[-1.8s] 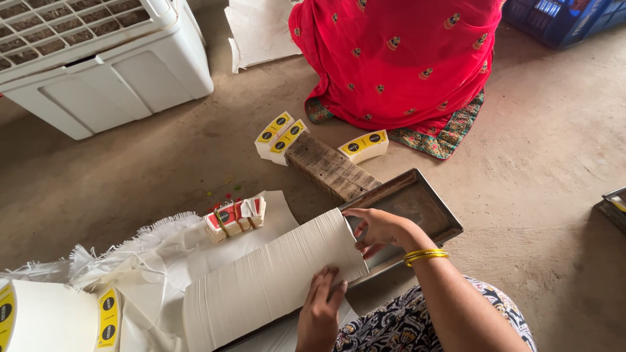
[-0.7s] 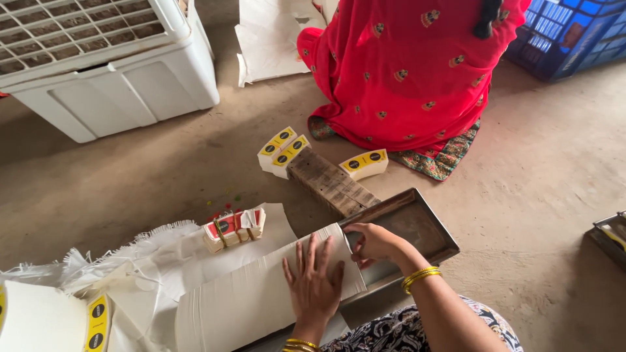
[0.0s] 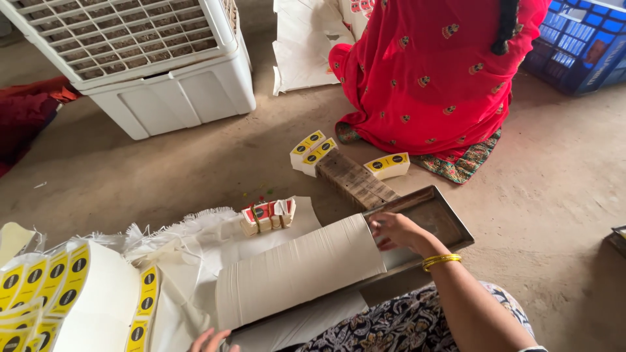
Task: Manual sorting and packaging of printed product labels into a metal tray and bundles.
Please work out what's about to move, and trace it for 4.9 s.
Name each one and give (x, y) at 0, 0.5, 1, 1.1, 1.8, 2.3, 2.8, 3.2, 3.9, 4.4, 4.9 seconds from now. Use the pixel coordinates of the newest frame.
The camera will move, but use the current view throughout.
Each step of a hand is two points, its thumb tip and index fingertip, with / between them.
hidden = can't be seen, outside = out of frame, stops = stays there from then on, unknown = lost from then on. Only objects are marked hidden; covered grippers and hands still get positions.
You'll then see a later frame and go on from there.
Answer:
bundle of yellow Nescafe labels: (144, 311) (144, 311) (144, 311) (144, 311) (144, 311) (144, 311) (144, 311) (144, 311) (160, 304) stops
left hand: (237, 342)/(226, 331) (257, 351)/(251, 334) outside/(273, 336) outside/(270, 336) (287, 350)/(288, 327) (277, 310)/(278, 302) (276, 325)/(277, 314) (263, 307)/(260, 309) (312, 274)/(310, 274) (316, 280)/(315, 274) (312, 274)/(314, 269)

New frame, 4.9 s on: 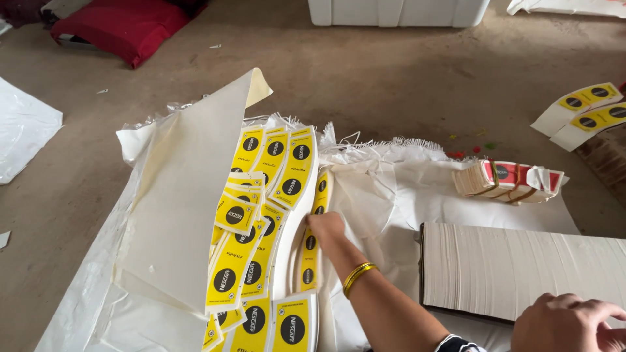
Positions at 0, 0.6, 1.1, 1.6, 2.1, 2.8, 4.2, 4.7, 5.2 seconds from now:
bundle of yellow Nescafe labels: (314, 233) (321, 222) outside outside outside outside outside outside outside
left hand: (623, 332)/(613, 322) (522, 335)/(517, 321) (478, 294)/(502, 294) outside outside outside outside outside unknown
right hand: (308, 218)/(315, 223) (321, 200)/(330, 203) outside outside outside outside outside outside outside

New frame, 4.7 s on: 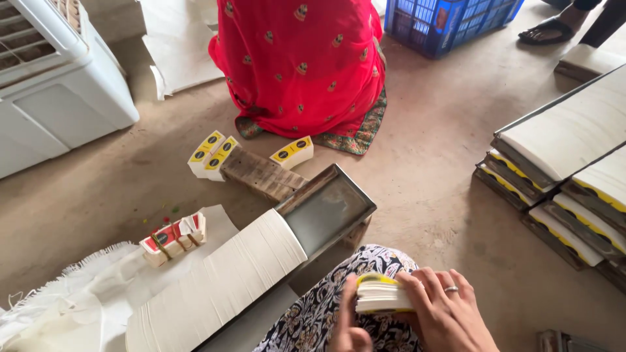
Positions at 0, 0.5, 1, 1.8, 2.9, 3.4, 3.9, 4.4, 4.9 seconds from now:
bundle of yellow Nescafe labels: (383, 294) (392, 296) (398, 296) (371, 287) (378, 287) (373, 289) (376, 287) (377, 287) (381, 285)
left hand: (343, 326)/(336, 279) (413, 329)/(377, 268) (395, 305)/(399, 266) (296, 301)/(317, 261) (374, 300)/(364, 266) (307, 311)/(322, 268) (303, 314)/(318, 276) (312, 313)/(334, 275) (322, 313)/(342, 276)
right hand: (409, 315)/(397, 268) (413, 311)/(404, 272) (490, 275)/(427, 251) (390, 311)/(388, 264) (390, 308)/(387, 254) (394, 308)/(386, 265) (397, 309)/(386, 259) (390, 308)/(387, 261) (391, 307)/(393, 262)

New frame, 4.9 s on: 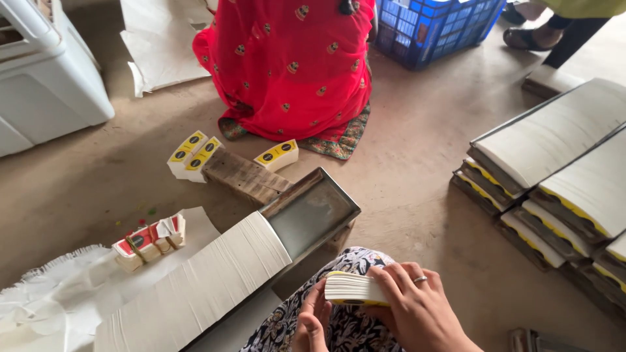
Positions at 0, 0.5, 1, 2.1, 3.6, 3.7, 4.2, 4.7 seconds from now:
bundle of yellow Nescafe labels: (358, 289) (358, 291) (357, 285) (376, 298) (355, 296) stops
left hand: (300, 319)/(319, 282) (303, 310)/(320, 277) (296, 307)/(317, 270) (369, 316)/(362, 276) (329, 305)/(341, 273) (329, 306)/(344, 280) (317, 285)/(323, 277) (330, 278)/(335, 269)
right hand: (368, 310)/(370, 265) (365, 311)/(370, 268) (366, 306)/(368, 263) (390, 318)/(384, 249) (369, 313)/(368, 275) stops

